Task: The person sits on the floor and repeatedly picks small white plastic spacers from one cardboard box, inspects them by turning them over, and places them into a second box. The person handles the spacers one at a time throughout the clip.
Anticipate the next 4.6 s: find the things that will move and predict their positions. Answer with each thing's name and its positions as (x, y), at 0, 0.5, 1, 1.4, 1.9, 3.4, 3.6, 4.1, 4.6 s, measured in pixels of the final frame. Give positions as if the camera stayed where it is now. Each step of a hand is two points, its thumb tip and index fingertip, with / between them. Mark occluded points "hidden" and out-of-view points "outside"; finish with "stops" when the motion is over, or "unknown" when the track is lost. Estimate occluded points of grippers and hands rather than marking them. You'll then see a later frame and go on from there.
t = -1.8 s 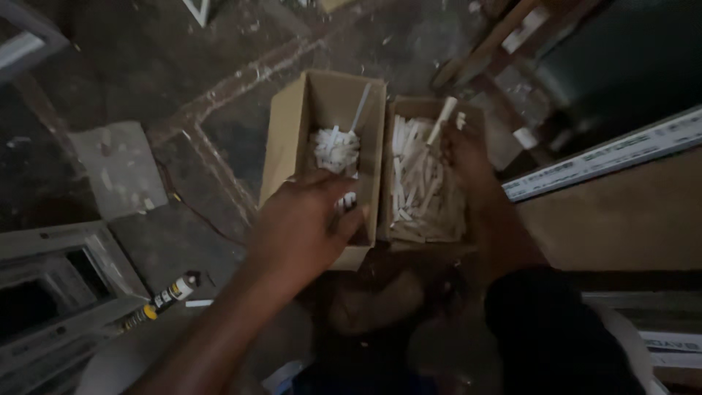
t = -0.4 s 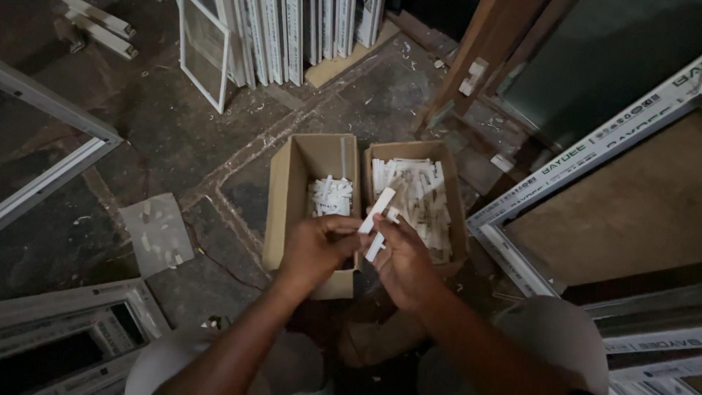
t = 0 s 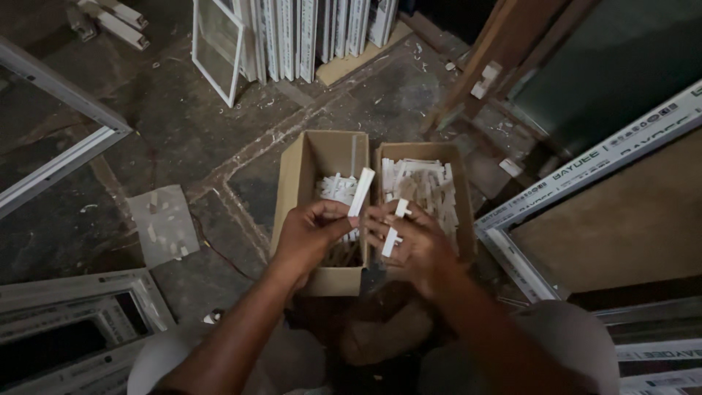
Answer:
white plastic slotted spacer: (361, 193) (357, 198) (373, 214) (378, 219) (382, 233) (373, 214) stops
white plastic spacer with pegs: (395, 227) (391, 224) (385, 235) (388, 227) (389, 228) (376, 214) stops
left hand: (353, 223)/(352, 218) (355, 230)/(355, 219) (368, 245)/(364, 228) (375, 251)/(373, 233) (379, 260)/(385, 235) (371, 240)/(371, 230) (366, 238)/(366, 228) (368, 241)/(367, 232) (374, 250)/(372, 225)
right hand: (394, 216)/(389, 204) (389, 219)/(385, 211) (385, 222)/(385, 217) (390, 216)/(392, 212) (393, 216)/(384, 210) (387, 218)/(388, 215) (377, 227)/(376, 221) (379, 233)/(377, 230) (382, 229)/(379, 222)

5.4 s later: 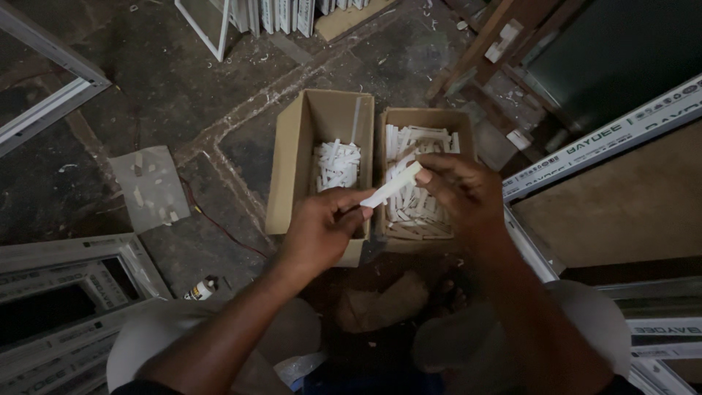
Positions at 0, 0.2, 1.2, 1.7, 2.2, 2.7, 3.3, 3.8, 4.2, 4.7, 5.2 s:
white plastic slotted spacer: (389, 187) (390, 185) (393, 180) (332, 158) hidden hidden hidden hidden hidden hidden hidden
white plastic spacer with pegs: (392, 185) (392, 184) (395, 179) (334, 158) hidden hidden hidden hidden hidden hidden hidden
left hand: (368, 212)/(376, 192) (366, 213)/(374, 192) (368, 204)/(366, 185) (320, 179)/(313, 166) (339, 202)/(291, 209) (338, 205)/(312, 192) (340, 223)/(323, 198) (343, 236)/(327, 217) (345, 240)/(328, 221) (344, 236)/(329, 210) (357, 221)/(342, 205)
right hand: (424, 177)/(418, 163) (423, 172)/(417, 161) (429, 172)/(426, 159) (482, 144)/(477, 138) (533, 130)/(528, 129) (444, 181)/(446, 178) (433, 184)/(441, 182) (439, 168)/(441, 164) (437, 163)/(444, 167) (431, 171)/(446, 175) (435, 140)/(442, 148)

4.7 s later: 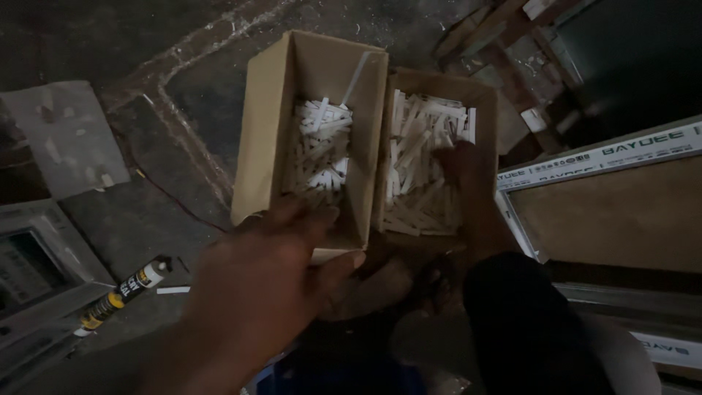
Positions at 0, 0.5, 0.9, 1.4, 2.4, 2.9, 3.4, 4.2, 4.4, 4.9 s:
white plastic slotted spacer: hidden (454, 127) (511, 129) (464, 170) (387, 184) (386, 198) (394, 205) (406, 210) (404, 224) (410, 224)
white plastic spacer with pegs: hidden (482, 119) (550, 123) (476, 186) (452, 204) (423, 215) (416, 221) stops
left hand: (348, 264)/(326, 220) (367, 245)/(346, 216) (494, 218)/(489, 181) (453, 232)/(455, 197) (380, 206)/(382, 179) (385, 222)/(383, 196) (392, 231)/(393, 202) (399, 250)/(409, 212) (405, 254)/(412, 220) (409, 255)/(423, 217)
right hand: (434, 145)/(449, 151) (455, 117)/(461, 128) (533, 120)/(510, 141) (492, 167)/(461, 153) (452, 197)/(439, 170) (423, 212)/(414, 187) (417, 217)/(416, 194) (413, 217)/(415, 200) (415, 217)/(421, 201) (419, 216)/(428, 173)

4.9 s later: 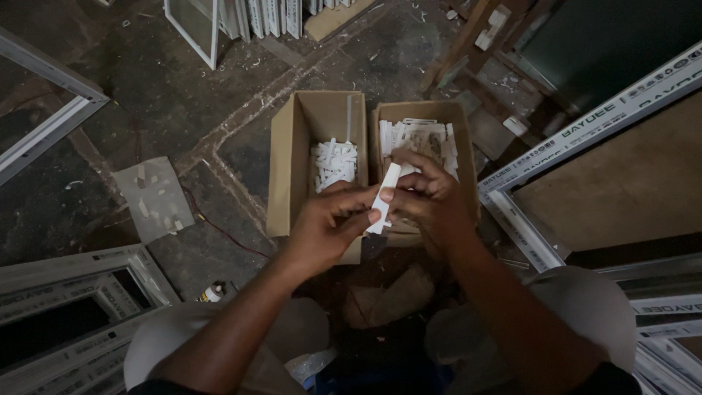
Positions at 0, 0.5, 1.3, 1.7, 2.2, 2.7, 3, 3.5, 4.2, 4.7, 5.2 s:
white plastic slotted spacer: (381, 199) (388, 183) (377, 173) (378, 173) (372, 172) (374, 172) (374, 178) (337, 172) hidden hidden hidden
white plastic spacer with pegs: (384, 199) (390, 183) (379, 173) (380, 171) (374, 172) (376, 172) (376, 176) (338, 172) hidden hidden hidden
left hand: (379, 216)/(385, 189) (377, 214)/(373, 181) (352, 196)/(358, 179) (350, 197)/(353, 177) (344, 188)/(344, 172) (346, 189)/(344, 166) (349, 199)/(349, 172) (328, 199)/(320, 184) (332, 186)/(310, 165) (331, 198)/(315, 175) (336, 202)/(320, 176)
right hand: (389, 194)/(393, 165) (397, 179)/(412, 157) (411, 169)/(405, 153) (416, 168)/(409, 154) (408, 170)/(401, 159) (410, 170)/(403, 163) (410, 174)/(404, 162) (460, 145)/(458, 127) (466, 151)/(464, 149) (446, 188)/(454, 185) (440, 190)/(450, 184)

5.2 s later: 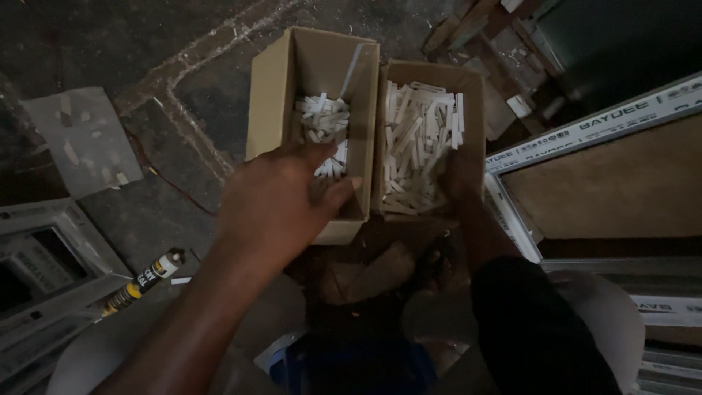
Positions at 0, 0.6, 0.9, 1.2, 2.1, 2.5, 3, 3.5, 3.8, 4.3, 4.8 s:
white plastic slotted spacer: hidden hidden (408, 132) (394, 139) (357, 148) (365, 156) (377, 165) (392, 177) (407, 195) (408, 189) (391, 192)
white plastic spacer with pegs: hidden (442, 147) (447, 132) (408, 189) (446, 146) (420, 177) (408, 189) (406, 193) (409, 195) (411, 186) (394, 189)
left hand: (352, 185)/(330, 147) (356, 165)/(347, 138) (397, 154)/(394, 137) (410, 154)/(410, 156) (355, 148)/(355, 128) (366, 158)/(359, 133) (380, 174)/(375, 144) (393, 190)/(394, 159) (403, 196)/(407, 173) (401, 212)/(411, 168) (390, 207)/(399, 172)
right hand: (437, 166)/(447, 160) (440, 142)/(442, 138) (455, 142)/(463, 130) (419, 195)/(424, 165) (475, 144)/(473, 122) (443, 170)/(449, 146) (421, 182)/(443, 168) (419, 181)/(436, 175) (421, 187)/(435, 179) (416, 191)/(433, 177) (417, 180)/(406, 156)

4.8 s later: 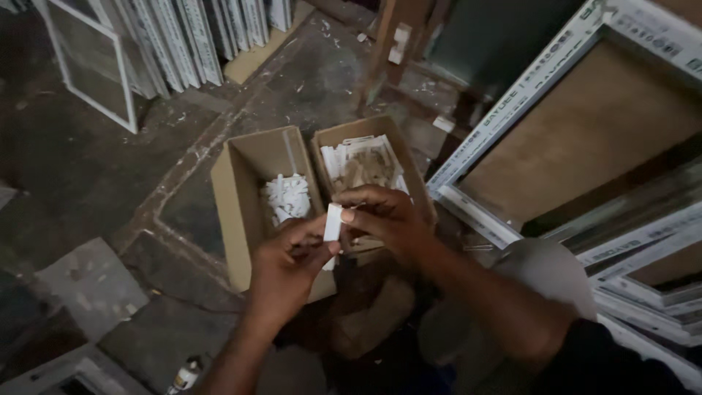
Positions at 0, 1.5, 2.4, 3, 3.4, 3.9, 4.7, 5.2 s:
white plastic slotted spacer: (331, 234) (316, 220) (304, 225) (315, 223) (314, 222) (315, 226) (326, 234) (331, 243)
white plastic spacer with pegs: (333, 230) (319, 219) (307, 225) (318, 222) (316, 222) (317, 225) (328, 232) (331, 235)
left hand: (334, 246)/(331, 217) (313, 222)/(309, 204) (299, 221)/(294, 207) (314, 224)/(308, 206) (312, 224)/(307, 206) (319, 229)/(311, 212) (332, 234)/(320, 210) (336, 241)/(326, 228)
right hand: (348, 217)/(335, 203) (333, 240)/(329, 212) (323, 247)/(311, 220) (334, 236)/(329, 229) (334, 236)/(329, 232) (333, 241)/(330, 237) (339, 227)/(338, 216) (337, 227)/(338, 221)

